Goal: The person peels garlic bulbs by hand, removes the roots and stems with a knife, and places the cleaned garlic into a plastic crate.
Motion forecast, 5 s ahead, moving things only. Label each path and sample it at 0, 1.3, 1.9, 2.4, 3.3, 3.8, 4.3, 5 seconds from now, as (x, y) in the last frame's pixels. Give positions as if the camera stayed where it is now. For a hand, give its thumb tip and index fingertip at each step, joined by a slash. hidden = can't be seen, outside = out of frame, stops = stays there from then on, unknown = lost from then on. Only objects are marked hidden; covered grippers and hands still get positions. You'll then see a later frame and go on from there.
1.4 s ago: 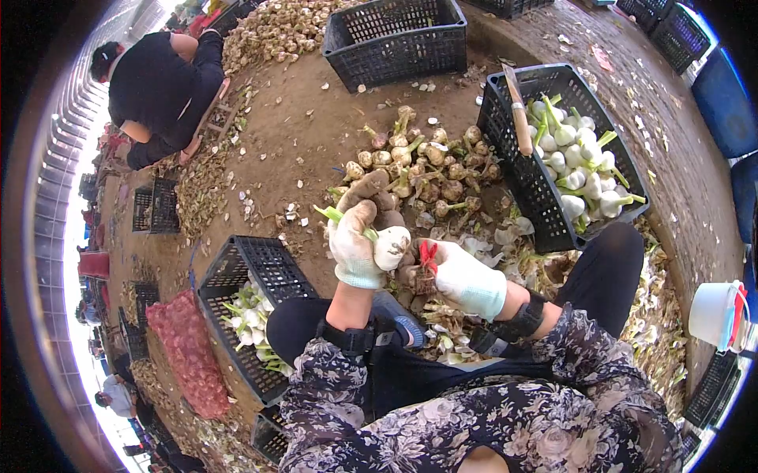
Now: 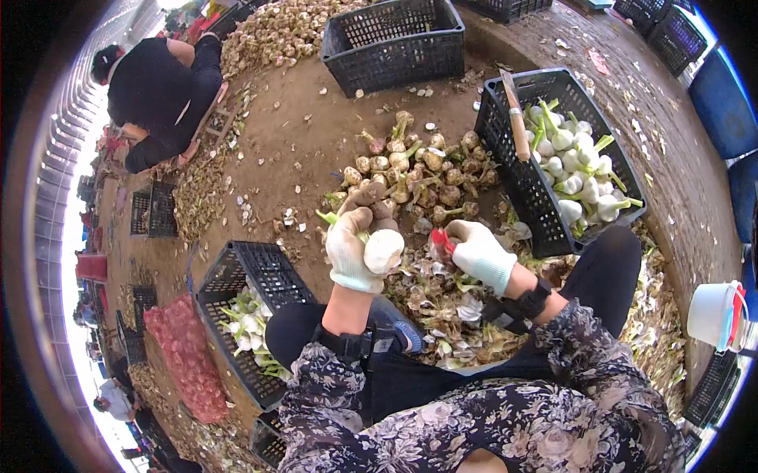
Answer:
small red-handled knife: (441, 240) (390, 188) (526, 204) (494, 216) (504, 200) (488, 212) (486, 197) (454, 210)
garlic bulb with thin green stem: hidden (357, 211) (433, 208) (443, 209) (435, 218) (435, 222) (437, 222) (362, 235)
left hand: (364, 213)/(375, 189) (281, 235)/(278, 220) (448, 226)/(422, 182) (453, 226)/(435, 180) (455, 230)/(430, 187) (449, 247)/(433, 191) (442, 241)/(424, 189) (342, 204)/(353, 184)
right hand: (442, 242)/(442, 239) (378, 211)/(373, 200) (475, 201)/(465, 184) (469, 211)/(466, 195) (483, 201)/(475, 196) (453, 215)/(458, 210) (474, 209)/(469, 203) (450, 217)/(444, 206)

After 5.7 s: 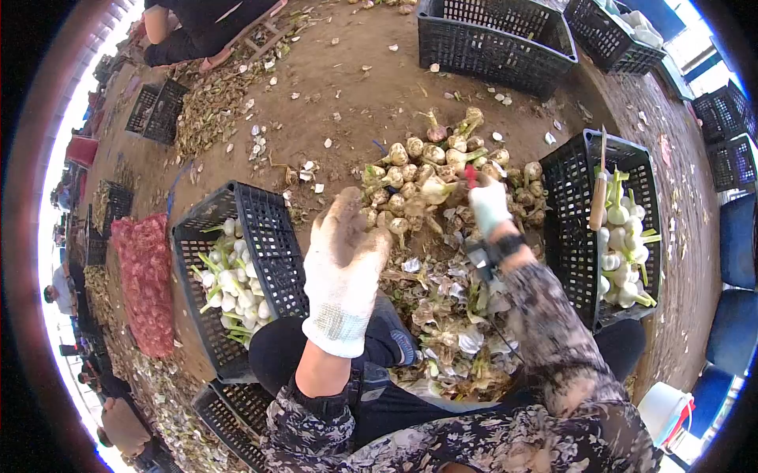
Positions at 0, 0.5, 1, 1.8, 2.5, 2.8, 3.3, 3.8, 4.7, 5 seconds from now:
small red-handled knife: (470, 176) (588, 271) (575, 283) (595, 294) (528, 269) (561, 319) (636, 293) (623, 289) (569, 243) (526, 302)
garlic bulb with long green stem: (436, 189) (532, 275) (558, 290) (565, 314) (549, 306) (551, 308) (579, 333) (588, 335) (553, 319) (517, 299)
left hand: (381, 234)/(347, 194) (513, 278)/(509, 218) (535, 298)/(530, 227) (539, 294)/(534, 248) (536, 329)/(525, 241) (523, 313)/(521, 242) (542, 334)/(539, 259) (559, 345)/(551, 249) (531, 309)/(536, 257) (493, 257)/(495, 217)
right hand: (467, 186)/(464, 175) (559, 251)/(525, 235) (554, 275)/(546, 253) (566, 290)/(562, 256) (518, 285)/(516, 282) (544, 304)/(553, 266) (601, 281)/(578, 256) (602, 293)/(589, 263) (552, 246)/(545, 245) (514, 288)/(528, 236)

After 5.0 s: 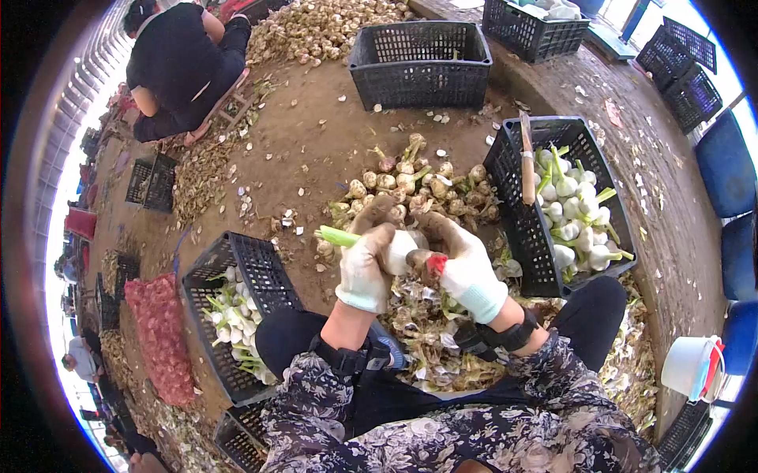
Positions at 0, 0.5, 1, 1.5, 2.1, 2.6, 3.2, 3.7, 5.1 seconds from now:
small red-handled knife: (435, 264) (425, 268) (344, 227) (411, 206) (479, 223) (455, 226) (450, 251) (484, 221) (436, 280)
garlic bulb with long green stem: (399, 251) (381, 267) (214, 291) hidden hidden hidden hidden hidden hidden
small garlic bulb with thin stem: hidden hidden hidden (392, 224) (421, 224) (407, 228) (408, 238) (401, 231) (406, 244)
left hand: (385, 229)/(386, 204) (368, 226)/(365, 204) (366, 251)/(338, 218) (366, 243)/(352, 223) (425, 242)/(405, 199) (414, 237)/(397, 202) (396, 235)/(403, 221) (410, 246)/(402, 208) (390, 230)/(410, 215)
right hand: (415, 252)/(422, 213) (386, 270)/(382, 234) (348, 233)/(356, 222) (405, 211)/(407, 208) (444, 217)/(441, 205) (429, 230)/(427, 222) (440, 242)/(439, 221) (478, 220)/(469, 211) (424, 262)/(421, 254)

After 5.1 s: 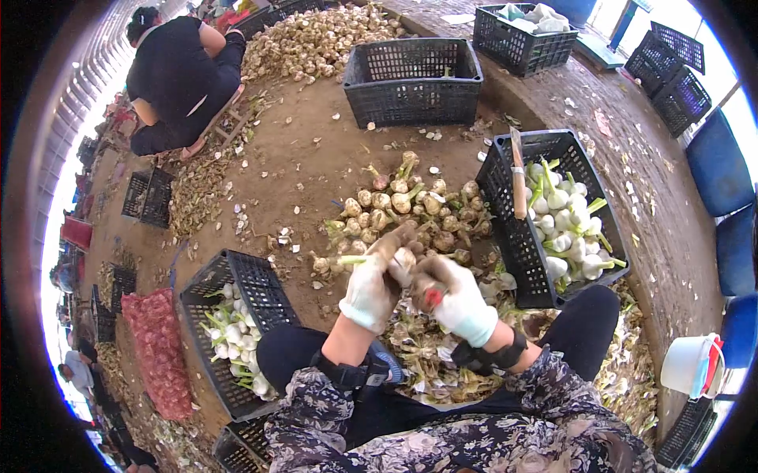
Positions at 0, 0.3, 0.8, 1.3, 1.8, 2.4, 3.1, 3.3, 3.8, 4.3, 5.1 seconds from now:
small red-handled knife: (432, 296) (407, 308) (414, 304) (412, 207) (399, 212) (410, 212) (602, 288) (617, 311) (579, 329) (549, 341) (587, 314)
small garlic bulb with thin stem: (403, 263) (389, 265) (366, 273) hidden hidden hidden hidden hidden hidden hidden hidden
large garlic bulb with thick green stem: (400, 202) (400, 202) (400, 202) (400, 202) (392, 210) (339, 226) (507, 306) (537, 322) (525, 333) (500, 321) (510, 339)
left hand: (386, 249)/(405, 234) (379, 245)/(377, 222) (349, 247)/(349, 223) (236, 312)/(215, 304) (335, 272)/(338, 264) (352, 244)/(315, 204) (502, 337)/(510, 273) (539, 352)/(534, 285) (543, 364)/(511, 300) (514, 335)/(484, 298) (499, 349)/(496, 317)
right hand: (420, 279)/(417, 272) (405, 272)/(416, 249) (399, 294)/(387, 264) (421, 203)/(419, 192) (406, 205)/(408, 198) (370, 216)/(365, 217) (576, 296)/(536, 277) (594, 316)/(569, 293) (570, 331)/(551, 317) (541, 342)/(541, 306) (557, 333)/(543, 322)

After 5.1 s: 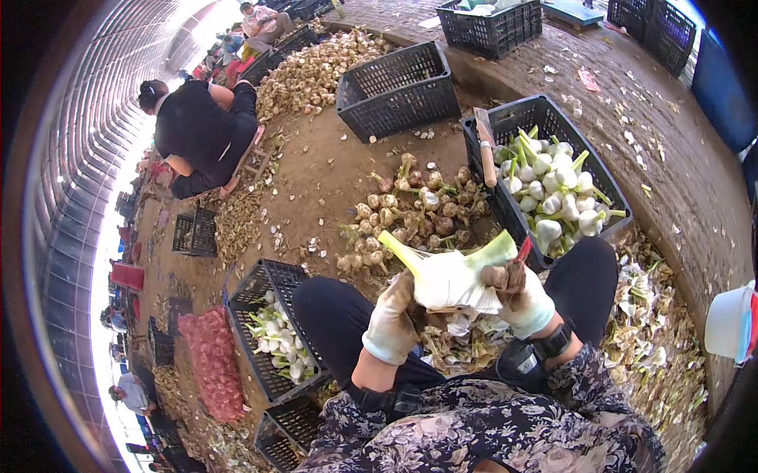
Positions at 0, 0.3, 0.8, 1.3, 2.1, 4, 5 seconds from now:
small red-handled knife: (522, 252) (457, 337) (482, 253) (470, 272) (498, 259) (428, 176) (407, 205)
large garlic bulb with thick green stem: (441, 281) (415, 300) (401, 301) (414, 298) (432, 294) hidden hidden
large garlic bulb with green stem: hidden hidden hidden hidden hidden (401, 197) (368, 211)
left hand: (405, 280)/(428, 263) (402, 274)/(418, 269) (372, 269)/(411, 273) (399, 272)/(410, 254) (406, 271)/(432, 260) (343, 217)/(349, 212) (388, 227)/(357, 195)
right hand: (485, 273)/(473, 265) (438, 329)/(434, 315) (473, 253)/(474, 252) (447, 274)/(443, 271) (476, 286)/(465, 267) (418, 190)/(417, 188) (380, 199)/(385, 190)

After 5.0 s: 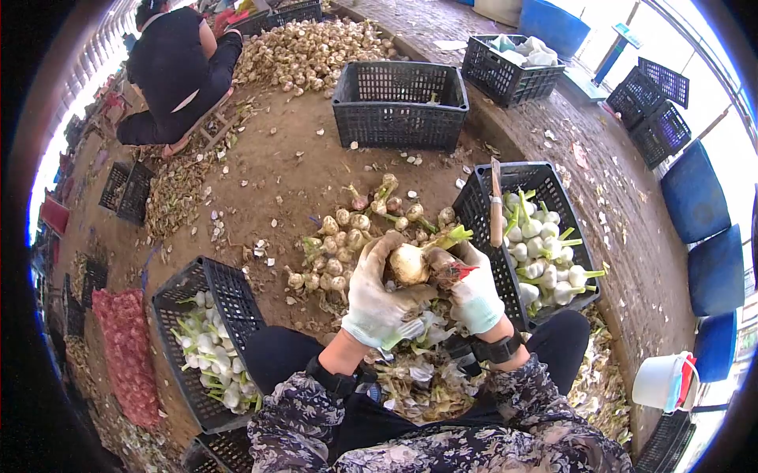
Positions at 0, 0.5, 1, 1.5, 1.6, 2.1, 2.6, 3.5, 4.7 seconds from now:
small red-handled knife: (463, 271) (456, 266) (460, 273) (445, 284) (463, 290) (473, 278) (470, 299) (505, 265) (459, 305)
large garlic bulb with green stem: (409, 264) (409, 266) (412, 262) (414, 288) (417, 286) (422, 265) (430, 273) (441, 292) (399, 291)
left hand: (432, 289)/(399, 239) (427, 283)/(399, 231) (421, 271)/(406, 239) (415, 284)/(424, 267) (409, 274)/(431, 274) (432, 284)/(413, 247) (426, 303)/(429, 252) (438, 308)/(441, 263) (384, 255)/(400, 241)
right hand: (434, 255)/(433, 242) (434, 261)/(434, 243) (438, 259)/(437, 244) (437, 280)/(436, 271) (443, 286)/(440, 272) (451, 271)/(451, 256) (460, 291)/(457, 288) (475, 274)/(471, 266) (432, 302)/(434, 265)

